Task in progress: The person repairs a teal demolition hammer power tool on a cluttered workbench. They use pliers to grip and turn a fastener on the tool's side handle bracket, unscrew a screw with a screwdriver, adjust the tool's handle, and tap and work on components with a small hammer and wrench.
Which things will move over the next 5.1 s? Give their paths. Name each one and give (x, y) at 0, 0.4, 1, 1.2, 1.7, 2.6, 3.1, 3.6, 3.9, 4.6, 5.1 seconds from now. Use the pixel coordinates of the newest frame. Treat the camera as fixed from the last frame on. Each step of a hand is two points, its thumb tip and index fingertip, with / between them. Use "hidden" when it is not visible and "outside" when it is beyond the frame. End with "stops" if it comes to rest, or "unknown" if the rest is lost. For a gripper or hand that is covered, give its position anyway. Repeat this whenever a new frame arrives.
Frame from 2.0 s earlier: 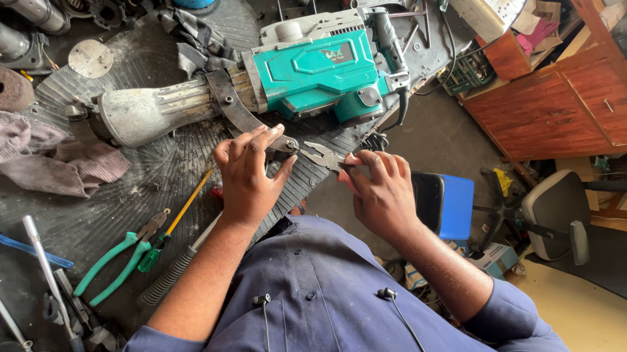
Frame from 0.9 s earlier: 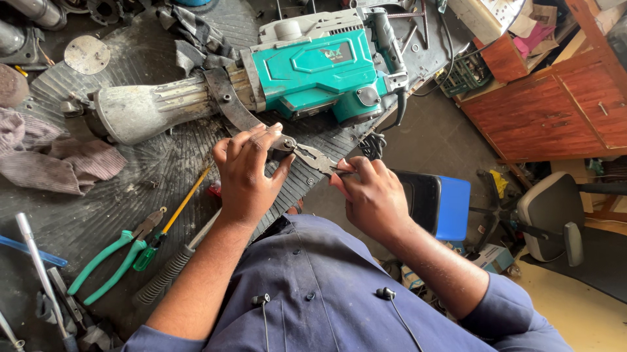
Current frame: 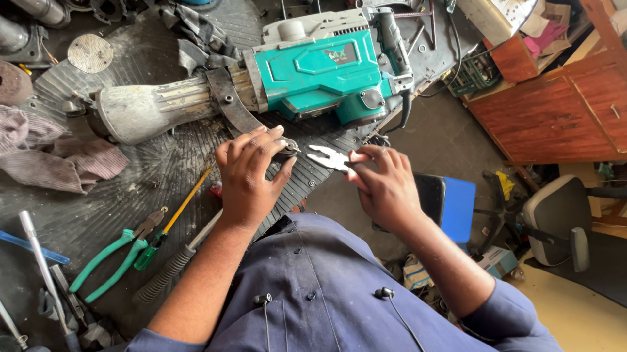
red-handled pliers: (341, 162) (335, 160) (332, 164) (330, 164) (334, 176) (337, 176) (336, 165) (335, 162) (335, 163) (335, 197) (367, 180)
right hand: (355, 181)/(351, 169) (349, 178)/(348, 157) (350, 189)/(342, 168) (348, 189)/(343, 173) (361, 212)/(354, 213) (353, 198)/(348, 186) (359, 193)/(351, 167) (356, 186)/(352, 163) (355, 187)/(357, 183) (357, 217)/(352, 212) (371, 203)/(360, 197)

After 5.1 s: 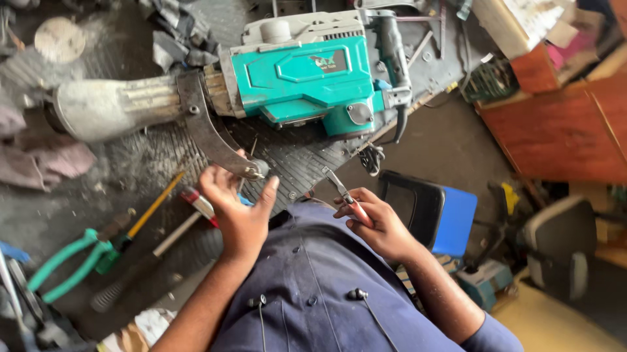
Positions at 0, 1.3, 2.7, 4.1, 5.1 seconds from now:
red-handled pliers: (349, 199) (359, 147) (274, 168) (320, 111) (315, 114)
demolition hammer's black ribbed side handle with curved bracket: (250, 169) (237, 61) (258, 78) (246, 73) (249, 72)
left hand: (277, 178)/(227, 156) (247, 122)/(229, 99) (251, 130)/(238, 121) stops
right hand: (350, 224)/(339, 217) (362, 179)/(347, 173) (277, 139)/(284, 137) (343, 119)/(334, 98) (340, 129)/(334, 112)

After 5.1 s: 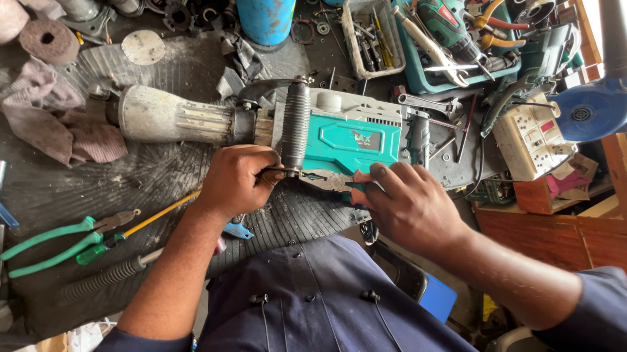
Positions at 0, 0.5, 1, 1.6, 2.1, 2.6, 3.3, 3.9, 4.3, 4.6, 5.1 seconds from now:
red-handled pliers: (345, 184) (350, 195) (346, 179) (344, 184) (359, 206) (326, 162) (321, 155) (318, 204) (298, 210) (294, 211) (289, 209)
screwdriver with green handle and yellow shaft: (140, 226) (140, 226) (140, 226) (140, 226) (140, 226) (140, 226) (140, 226) (140, 226) (131, 235) (132, 228) (130, 184)
left hand: (283, 173)/(275, 166) (282, 174)/(273, 167) (285, 175)/(273, 167) (283, 173)/(275, 166) (283, 172)/(273, 167) (280, 176)/(272, 167) (280, 178)/(275, 162) (157, 214)/(153, 202) (119, 254)/(103, 240) (93, 248)/(75, 233) (92, 161)/(56, 140)
right hand: (362, 204)/(362, 187) (372, 207)/(367, 225) (363, 193)/(360, 174) (362, 206)/(358, 198) (370, 236)/(350, 222) (302, 187)/(307, 170) (312, 175)/(304, 175) (324, 221)/(325, 202) (312, 234)/(308, 217) (299, 230)/(300, 214) (297, 191)/(289, 147)

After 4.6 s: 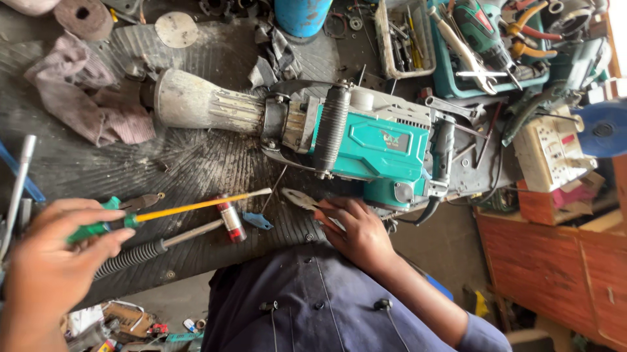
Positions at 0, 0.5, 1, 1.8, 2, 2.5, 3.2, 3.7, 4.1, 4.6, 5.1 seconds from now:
screwdriver with green handle and yellow shaft: (167, 212) (110, 174) (150, 164) (172, 137) (177, 129) (165, 124) (150, 101) (131, 76) (134, 68) (114, 48) (144, 71)
demolition hammer's black ribbed side handle with curved bracket: (331, 130) (338, 128) (339, 130) (343, 132) (343, 132) (345, 132) (347, 129) stops
left hand: (124, 229)/(108, 213) (131, 143)/(94, 119) (154, 148)/(119, 143) (177, 143)/(144, 134) (178, 141)/(145, 131) (129, 133)/(132, 138) (120, 127)/(134, 121) (120, 119)/(132, 124) (111, 124)/(121, 140) (108, 116)/(111, 127) (95, 136)/(116, 147)
right hand: (322, 225)/(324, 210) (328, 188)/(328, 144) (322, 186)/(314, 151) (323, 181)/(321, 153) (322, 181)/(321, 154) (321, 183)/(321, 152) (320, 183)/(320, 151) (325, 184)/(323, 148) stops

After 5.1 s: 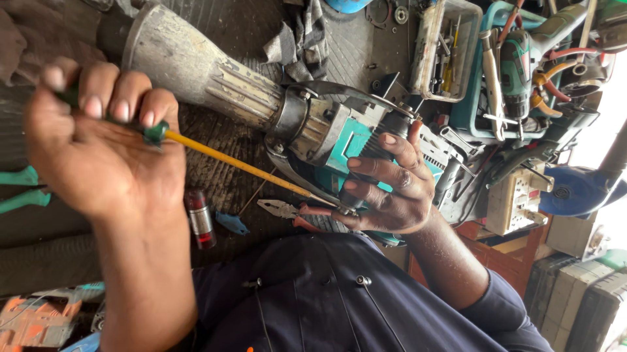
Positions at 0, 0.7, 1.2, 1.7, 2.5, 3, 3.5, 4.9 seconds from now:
screwdriver with green handle and yellow shaft: (191, 144) (180, 153) (180, 159) (187, 148) (189, 135) (186, 150) (165, 158) (201, 190)
left hand: (10, 93)/(50, 123) (17, 74)/(48, 93) (24, 98)/(38, 108) (32, 74)/(58, 87) (27, 63)/(56, 86) (51, 94)/(89, 110) outside/(52, 128) (141, 206)/(166, 175)
right hand: (335, 216)/(349, 183) (333, 212)/(349, 180) (334, 212)/(349, 181) (333, 211)/(349, 179) (333, 211)/(351, 178) (337, 209)/(352, 180) (334, 210)/(349, 178) (301, 199)/(282, 186)

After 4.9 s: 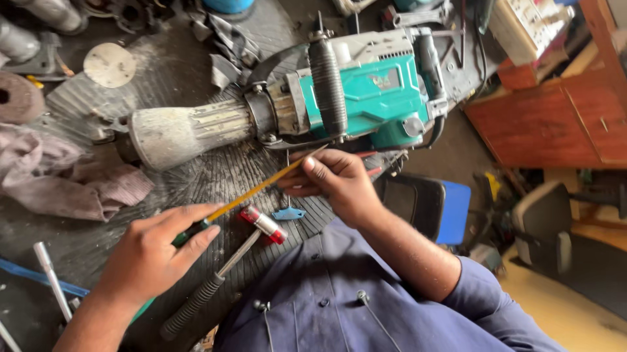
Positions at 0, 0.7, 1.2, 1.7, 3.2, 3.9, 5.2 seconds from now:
screwdriver with green handle and yellow shaft: (240, 200) (238, 183) (236, 181) (240, 187) (244, 181) (241, 180) (244, 184)
left hand: (213, 233)/(213, 206) (204, 203)/(218, 193) (193, 193)/(218, 189) (199, 195)/(219, 208) (211, 207)/(201, 189) (199, 196)/(202, 191) (190, 201)/(210, 197)
right hand: (309, 160)/(293, 162) (318, 153)/(307, 157) (321, 155)/(310, 159) (320, 157)/(310, 158) (312, 141)/(311, 136) (300, 149)/(307, 137) (307, 155)/(313, 130)

